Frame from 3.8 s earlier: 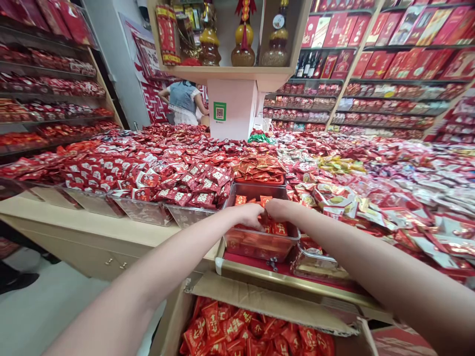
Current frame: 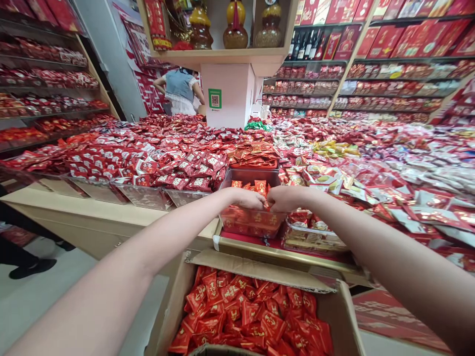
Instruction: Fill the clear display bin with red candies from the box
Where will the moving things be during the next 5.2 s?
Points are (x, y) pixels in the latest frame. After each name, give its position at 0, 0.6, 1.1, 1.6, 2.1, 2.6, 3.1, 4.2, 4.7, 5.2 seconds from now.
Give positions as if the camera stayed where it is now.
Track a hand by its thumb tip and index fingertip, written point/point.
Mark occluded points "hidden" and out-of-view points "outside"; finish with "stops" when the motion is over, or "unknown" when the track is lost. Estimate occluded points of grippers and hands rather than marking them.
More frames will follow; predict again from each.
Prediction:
red candy packet with gold print: (266, 204) (269, 205) (275, 211) stops
left hand: (262, 211)/(268, 215) (267, 213)/(265, 219) (268, 211)/(272, 213) (266, 206)/(268, 213) (258, 201)/(264, 201) (250, 199)/(260, 196) (230, 202)/(238, 203) (235, 207)/(237, 209) (225, 339)/(231, 340) (245, 329)/(252, 297)

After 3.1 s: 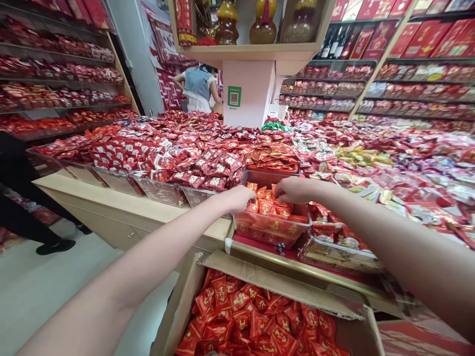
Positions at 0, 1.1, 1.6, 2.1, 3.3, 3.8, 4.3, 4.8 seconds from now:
red candy packet with gold print: hidden hidden hidden hidden hidden hidden (224, 243) (269, 171)
left hand: (246, 205)/(254, 206) (253, 212)/(255, 214) (234, 352)/(240, 353) (261, 350)/(268, 313) unknown
right hand: (280, 201)/(275, 200) (299, 244)/(297, 249) outside (307, 345)/(303, 351) (280, 211)/(276, 208) (286, 219)/(290, 218) (251, 202)/(253, 205) (271, 169)/(271, 171)

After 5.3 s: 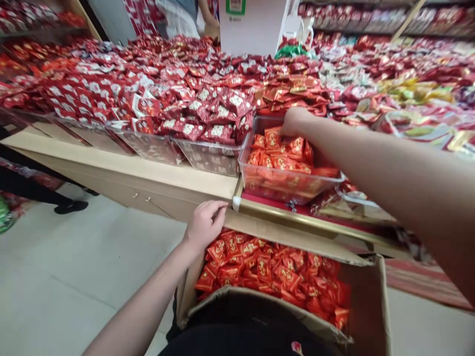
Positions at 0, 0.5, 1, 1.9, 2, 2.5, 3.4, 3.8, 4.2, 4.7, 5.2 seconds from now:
left hand: (223, 212)/(229, 207) (234, 268)/(242, 255) (239, 271)/(244, 266) (286, 284)/(284, 277) (285, 284)/(280, 272) (257, 268)/(263, 260) (253, 250)/(251, 243) (254, 265)/(251, 266) (264, 266)/(259, 257) (241, 265)/(234, 260) (262, 282)/(253, 249)
right hand: (278, 135)/(285, 133) (347, 317)/(337, 301) (286, 263)/(286, 263) (299, 288)/(293, 294) (305, 312)/(286, 266) (286, 264)/(291, 276) (275, 272)/(274, 270) (270, 270)/(272, 260) (284, 264)/(280, 271) (289, 274)/(287, 269) (266, 279)/(264, 276)

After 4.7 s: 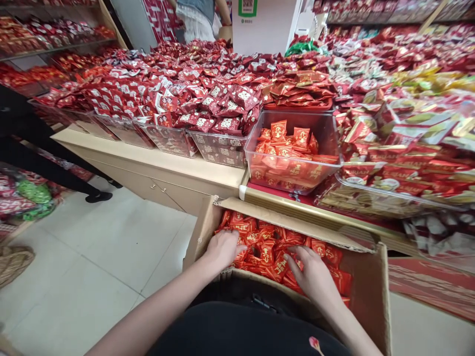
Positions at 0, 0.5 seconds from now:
left hand: (243, 245)/(238, 241) (261, 256)/(255, 228)
right hand: (288, 254)/(287, 251) (264, 253)/(263, 252)

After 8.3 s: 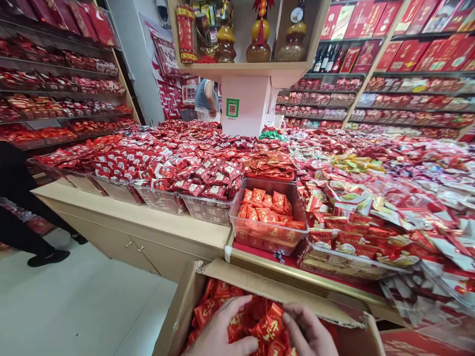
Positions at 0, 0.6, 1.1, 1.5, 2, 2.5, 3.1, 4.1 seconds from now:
red candy packet with gold print: (269, 326) (282, 296) (277, 293) (263, 295) (255, 192) (253, 200) hidden hidden
left hand: (250, 342)/(252, 298) (279, 293)/(291, 292) (276, 300)/(281, 289) (262, 294)/(265, 290) (212, 273)/(215, 260) (204, 270)/(206, 262) stops
right hand: (283, 314)/(281, 311) (295, 282)/(293, 289) (288, 283)/(286, 289) (269, 293)/(271, 303) (258, 196)/(264, 202) (247, 208)/(248, 205) (243, 216)/(243, 209) outside/(271, 332)

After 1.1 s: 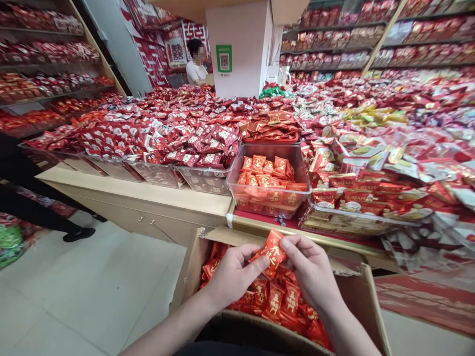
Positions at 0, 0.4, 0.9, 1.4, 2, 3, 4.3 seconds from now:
red candy packet with gold print: (272, 253) (259, 255) (248, 158) (248, 168) hidden hidden hidden
left hand: (270, 260)/(276, 250) (257, 255)/(262, 252) (209, 240)/(212, 229) (202, 238)/(204, 231) (203, 239)/(205, 231) (204, 238)/(206, 230) (256, 269)/(268, 266)
right hand: (283, 245)/(282, 249) (264, 254)/(266, 262) (252, 162)/(258, 168) (243, 178)/(243, 175) (238, 186)/(239, 179) (285, 312)/(270, 283) (270, 268)/(269, 268)

